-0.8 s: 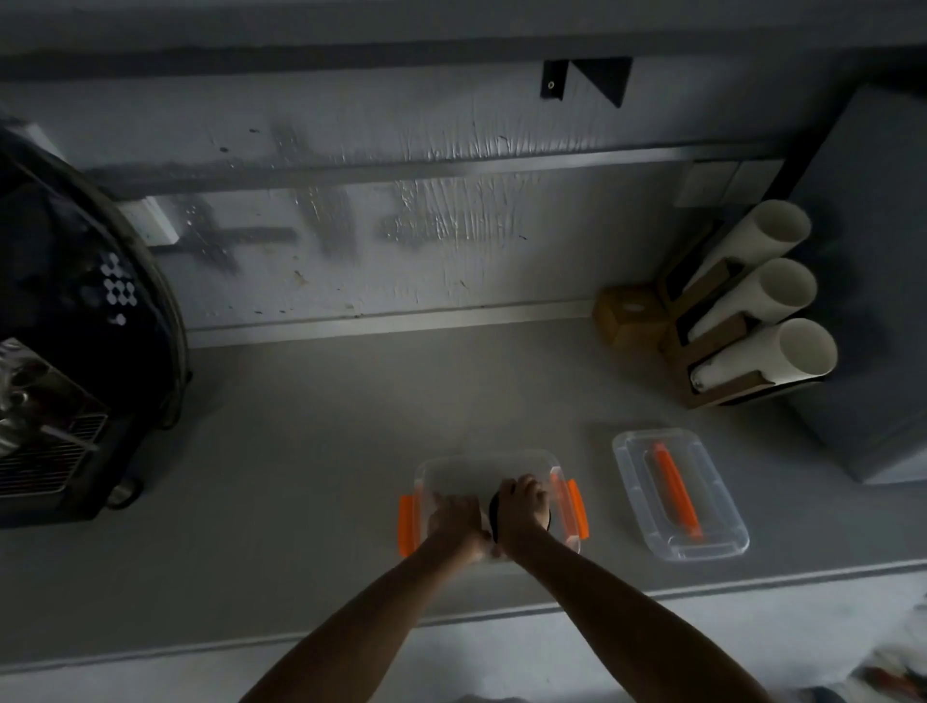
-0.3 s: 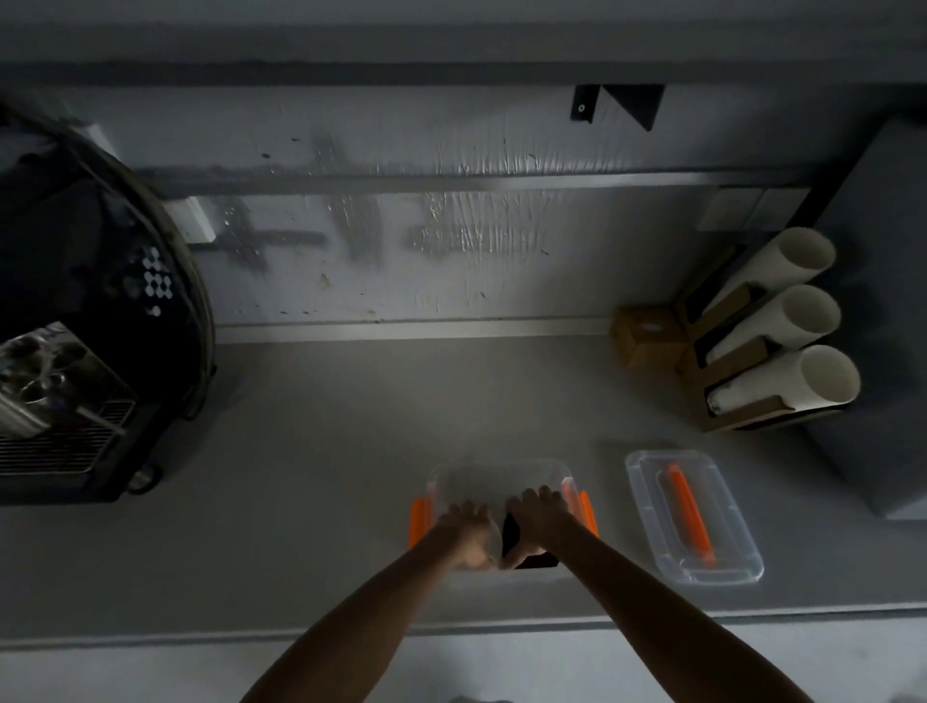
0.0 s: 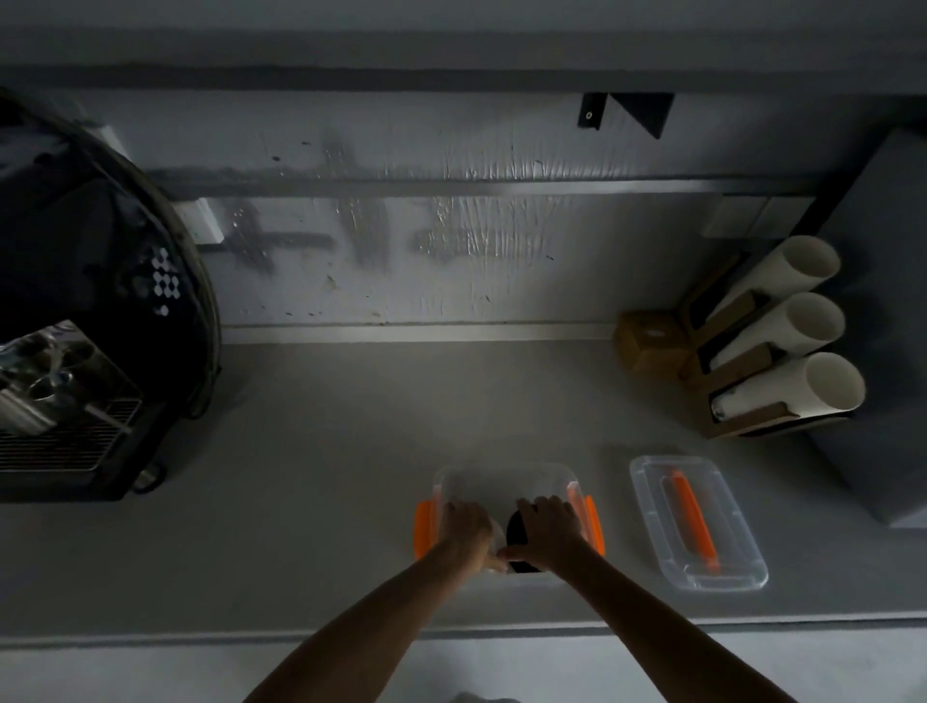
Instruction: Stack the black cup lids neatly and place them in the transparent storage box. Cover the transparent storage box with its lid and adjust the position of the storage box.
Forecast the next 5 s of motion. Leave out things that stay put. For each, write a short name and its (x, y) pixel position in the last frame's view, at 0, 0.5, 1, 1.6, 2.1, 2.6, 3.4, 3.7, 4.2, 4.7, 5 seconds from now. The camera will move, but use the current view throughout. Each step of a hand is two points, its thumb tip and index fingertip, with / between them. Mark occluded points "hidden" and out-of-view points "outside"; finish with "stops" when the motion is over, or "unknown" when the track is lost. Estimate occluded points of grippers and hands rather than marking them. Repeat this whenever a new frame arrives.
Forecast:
transparent storage box with orange latches: (507, 515) (510, 526) (491, 511) (490, 510) (492, 506) (488, 498) stops
transparent box lid with orange handle: (697, 522) (697, 522) (697, 522) (697, 522) (697, 522) (697, 522) (697, 522) (697, 522) (680, 536) (720, 543) (699, 486)
stack of black cup lids: (530, 541) (520, 512) stops
stack of clear cup lids: (474, 542) (464, 515) stops
left hand: (502, 567)/(471, 515) (459, 529)/(437, 493) (427, 520)/(413, 495) (447, 477)/(451, 485) (425, 546)/(424, 480) (426, 510)/(416, 477) (461, 520)/(443, 473) (623, 535)/(646, 495) (654, 560)/(615, 521) (669, 539)/(655, 490) (677, 523)/(635, 478)
right hand: (496, 555)/(522, 502) (566, 520)/(569, 510) (561, 500)/(563, 487) (533, 468)/(531, 488) (567, 531)/(560, 526) (563, 508)/(555, 507) (605, 535)/(602, 534) (715, 559)/(720, 559) (746, 567)/(735, 541) (766, 577)/(758, 578) (722, 556)/(716, 540)

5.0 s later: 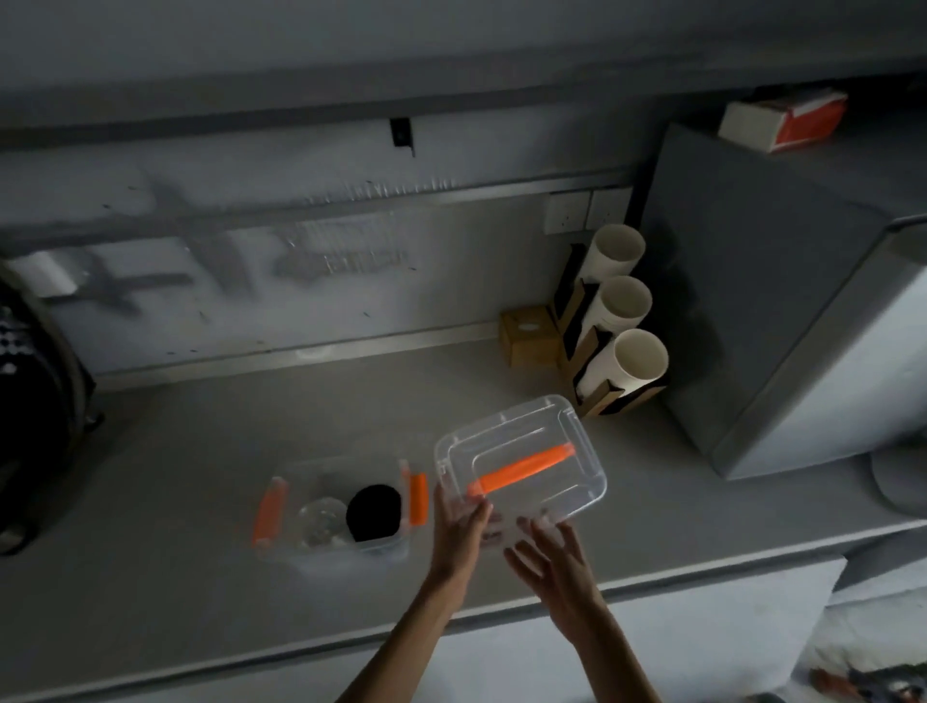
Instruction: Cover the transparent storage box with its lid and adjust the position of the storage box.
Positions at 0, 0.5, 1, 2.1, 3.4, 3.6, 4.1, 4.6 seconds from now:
transparent box lid with orange handle: (520, 468) (333, 552) (331, 498) (341, 501) (336, 501) stops
left hand: (491, 506)/(457, 469) (255, 549)/(235, 503) (254, 517)/(252, 473) (324, 509)/(318, 472) (273, 515)/(255, 491) (273, 515)/(259, 497) (273, 516)/(270, 497) (273, 511)/(273, 496)
right hand: (530, 530)/(532, 516) (405, 573)/(423, 533) (388, 499)/(401, 468) (352, 492)/(375, 451) (369, 503)/(455, 506) (368, 503)/(455, 508) (368, 493)/(391, 478) (378, 491)/(392, 488)

